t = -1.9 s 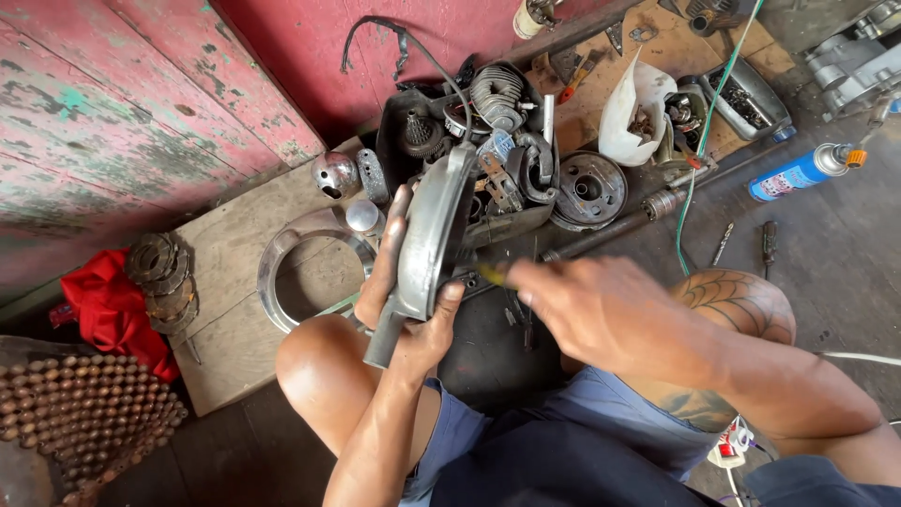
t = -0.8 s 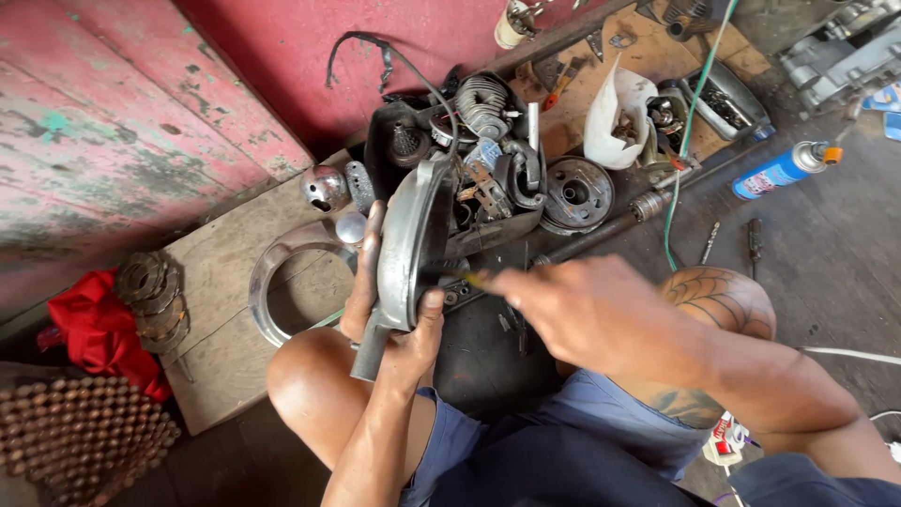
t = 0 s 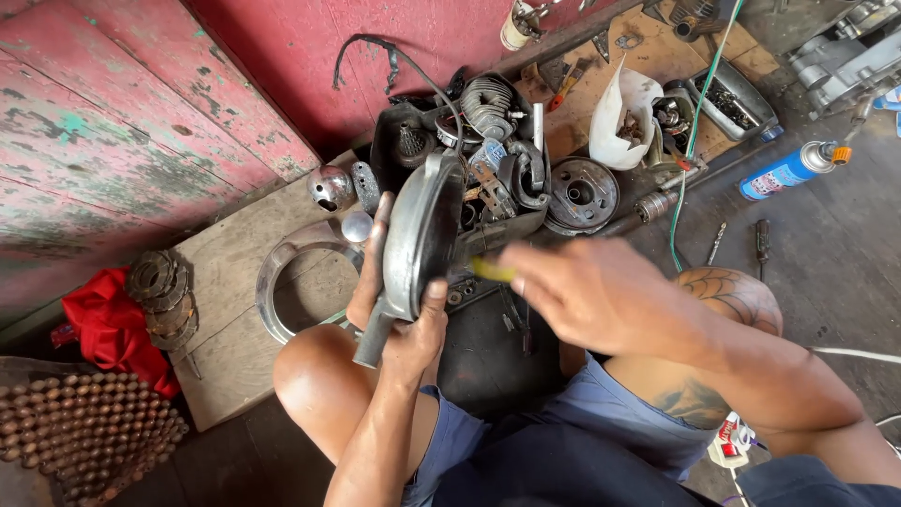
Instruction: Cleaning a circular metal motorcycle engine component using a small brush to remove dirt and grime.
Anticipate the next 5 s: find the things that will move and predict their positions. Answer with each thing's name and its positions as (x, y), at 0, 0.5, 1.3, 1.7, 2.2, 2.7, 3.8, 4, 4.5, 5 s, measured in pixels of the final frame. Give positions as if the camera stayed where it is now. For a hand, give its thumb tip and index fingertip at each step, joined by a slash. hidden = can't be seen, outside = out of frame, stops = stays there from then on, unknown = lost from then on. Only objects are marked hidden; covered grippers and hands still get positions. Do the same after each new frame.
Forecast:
round silver metal engine cover: (422, 239) (432, 239) (443, 240) (443, 242) (447, 244) (432, 244) stops
small yellow-handled wire brush: (493, 269) (494, 277) (507, 268) (497, 278) (507, 266) (496, 269) (490, 266) (500, 228) (498, 263) (496, 299)
left hand: (442, 279)/(376, 224) (456, 276)/(391, 219) (466, 276)/(406, 217) (466, 285)/(405, 225) (478, 287)/(415, 226) (444, 295)/(379, 229) (433, 285)/(362, 223) (434, 282)/(370, 222) (433, 284)/(367, 223) (439, 287)/(377, 230)
right hand: (524, 290)/(503, 279) (533, 296)/(514, 287) (547, 287)/(522, 277) (534, 301)/(506, 293) (543, 287)/(523, 285) (544, 297)/(517, 292) (542, 294)/(515, 283) (541, 259)/(513, 231) (531, 280)/(534, 282) (524, 317)/(517, 305)

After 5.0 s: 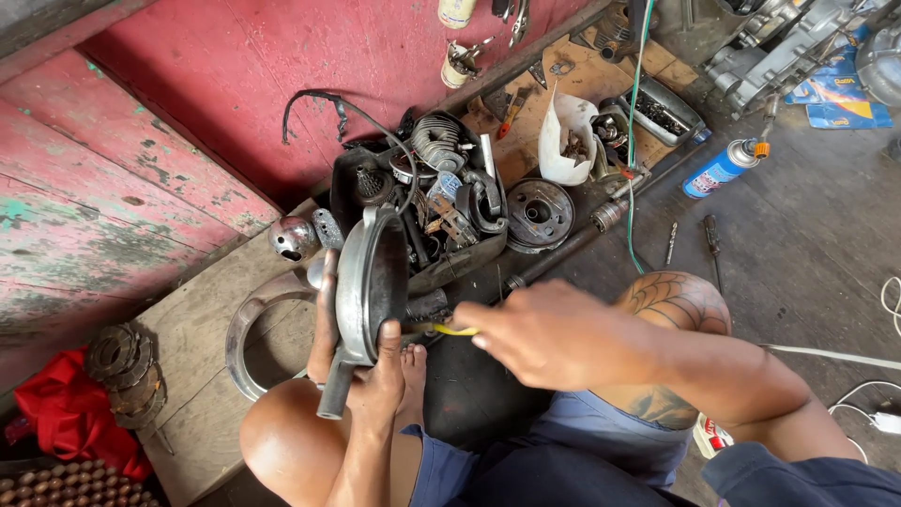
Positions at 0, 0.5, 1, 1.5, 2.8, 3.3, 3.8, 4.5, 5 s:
round silver metal engine cover: (372, 284) (369, 288) (358, 292) (337, 291) (323, 275) (341, 278) (333, 281) (334, 275) (341, 274)
small yellow-handled wire brush: (452, 330) (440, 319) (457, 311) (447, 321) (436, 314) (421, 328) (445, 301) (455, 298) (438, 324)
left hand: (390, 326)/(323, 279) (391, 330)/(325, 280) (381, 346)/(311, 291) (353, 356)/(275, 298) (252, 314)/(293, 269) (276, 302)/(318, 269) (276, 304)/(309, 273) (275, 309)/(309, 269) (285, 300)/(323, 263)
right hand: (480, 344)/(474, 332) (482, 338)/(481, 331) (484, 332)/(486, 323) (478, 346)/(481, 336) (473, 330)/(453, 315) (457, 337)/(433, 322) (483, 311)/(458, 296) (487, 315)/(475, 309) (466, 336)/(451, 324)

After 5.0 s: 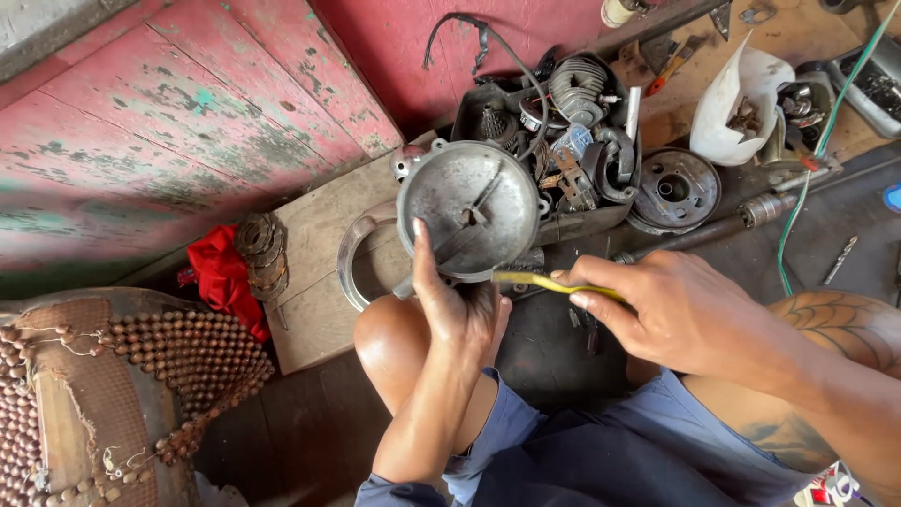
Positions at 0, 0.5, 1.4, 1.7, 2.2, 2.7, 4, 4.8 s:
round silver metal engine cover: (467, 211) (471, 209) (471, 208) (473, 208) (478, 209) (497, 218) (485, 218) (476, 231)
small yellow-handled wire brush: (553, 284) (549, 285) (547, 289) (547, 287) (548, 288) (534, 303) (582, 285) (632, 252)
left hand: (415, 224)/(450, 197) (419, 220)/(459, 196) (414, 225)/(456, 198) (416, 225)/(459, 199) (416, 222)/(461, 197) (440, 226)/(476, 202) (422, 232)/(457, 202) (405, 239)/(439, 207)
right hand: (581, 304)/(567, 288) (576, 310)/(560, 287) (588, 316)/(562, 291) (591, 312)/(573, 293) (588, 310)/(570, 291) (579, 319)/(547, 301) (634, 298)/(602, 279) (674, 272)/(641, 249)

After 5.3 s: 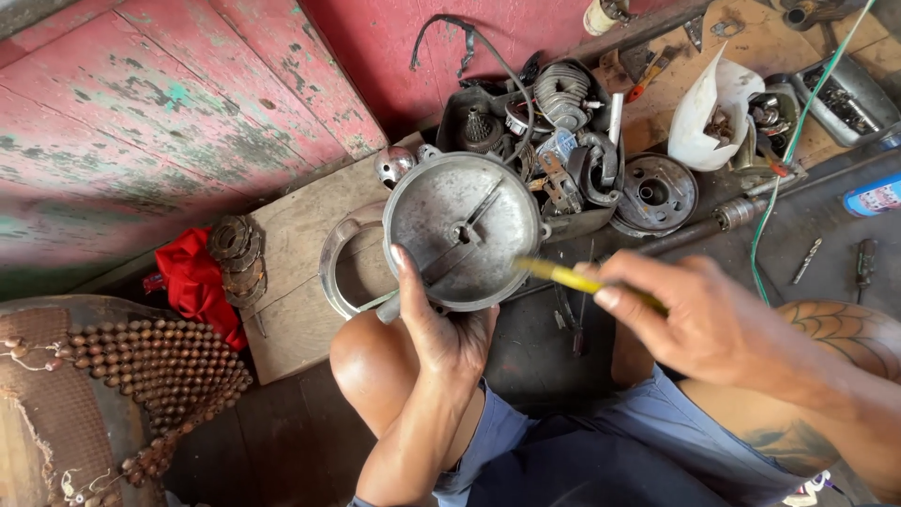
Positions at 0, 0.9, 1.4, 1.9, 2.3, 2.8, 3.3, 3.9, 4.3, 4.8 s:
round silver metal engine cover: (462, 231) (465, 226) (455, 225) (455, 228) (453, 225) (464, 228) (581, 257) (619, 264) (530, 251) (531, 251)
small yellow-handled wire brush: (574, 279) (572, 270) (552, 287) (551, 293) (579, 258) (631, 219) (754, 239) (790, 255) (719, 194) (656, 250)
left hand: (394, 252)/(437, 216) (396, 248)/(437, 212) (389, 256)/(427, 212) (390, 258)/(436, 213) (386, 255)/(427, 204) (435, 258)/(445, 209) (600, 342)/(612, 284) (625, 347)/(557, 222) (479, 293)/(487, 241) (490, 290)/(486, 244)
right hand: (603, 306)/(584, 295) (601, 294)/(584, 280) (577, 317)/(567, 308) (575, 319)/(558, 307) (603, 284)/(590, 274) (613, 281)/(612, 208) (661, 238)/(681, 213) (695, 250)/(714, 223) (703, 216)/(706, 233) (652, 269)/(649, 232)

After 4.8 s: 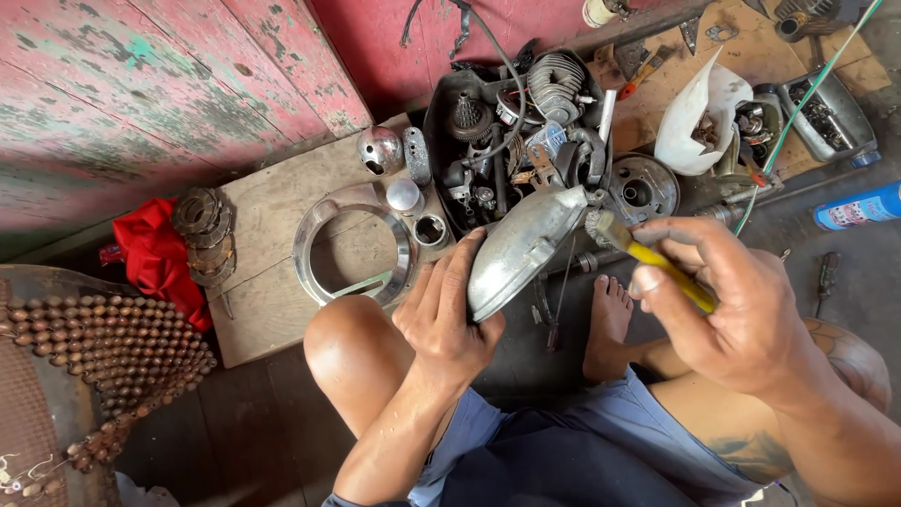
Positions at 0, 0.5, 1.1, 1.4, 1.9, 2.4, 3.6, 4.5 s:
small yellow-handled wire brush: (649, 258) (624, 269) (607, 292) (645, 254) (648, 262) (621, 286) (610, 281) (611, 277)
left hand: (475, 289)/(473, 240) (494, 296)/(479, 234) (478, 290)/(485, 231) (475, 284)/(484, 235) (510, 311)/(478, 246) (509, 318)/(482, 249) (485, 280)/(486, 232) (491, 267)/(495, 230)
right hand: (644, 277)/(643, 238) (601, 277)/(614, 269) (580, 300)/(592, 288) (619, 252)/(634, 246) (615, 261)/(632, 258) (587, 298)/(608, 301) (582, 288)/(591, 278) (581, 276)/(588, 274)

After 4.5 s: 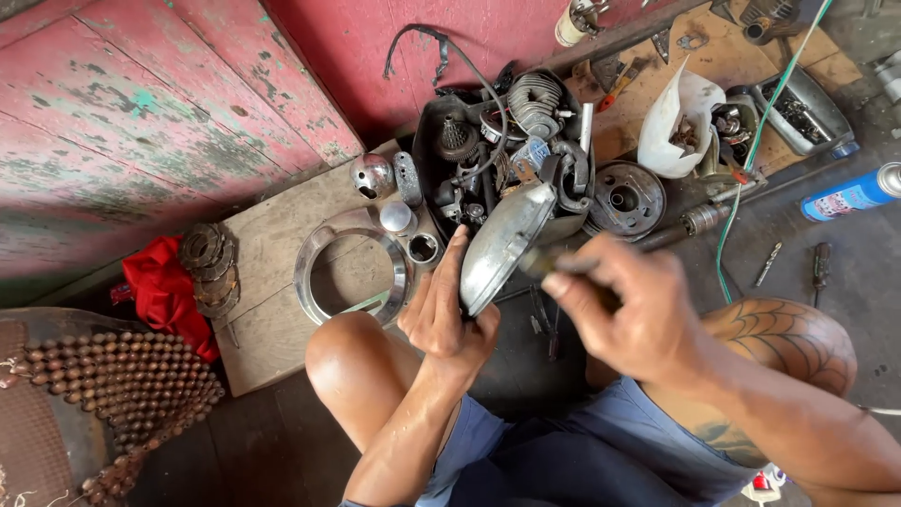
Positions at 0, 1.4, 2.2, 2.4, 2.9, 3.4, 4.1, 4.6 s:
round silver metal engine cover: (505, 246) (505, 245) (500, 246) (498, 245) (508, 241) (513, 236) (515, 236) (536, 265)
small yellow-handled wire brush: (577, 275) (550, 301) (587, 239) (585, 242) (584, 244) (572, 256) (575, 242) (588, 262)
left hand: (466, 273)/(467, 238) (468, 267)/(473, 235) (466, 273)/(467, 240) (465, 272)/(466, 242) (473, 268)/(473, 232) (478, 270)/(481, 228) (485, 277)/(481, 229) (520, 287)/(520, 240)
right hand: (550, 275)/(556, 273) (530, 299)/(535, 302) (569, 244)/(569, 241) (568, 248)/(571, 247) (561, 240)/(562, 241) (553, 263)/(561, 263) (566, 245)/(572, 248) (546, 282)/(543, 232)

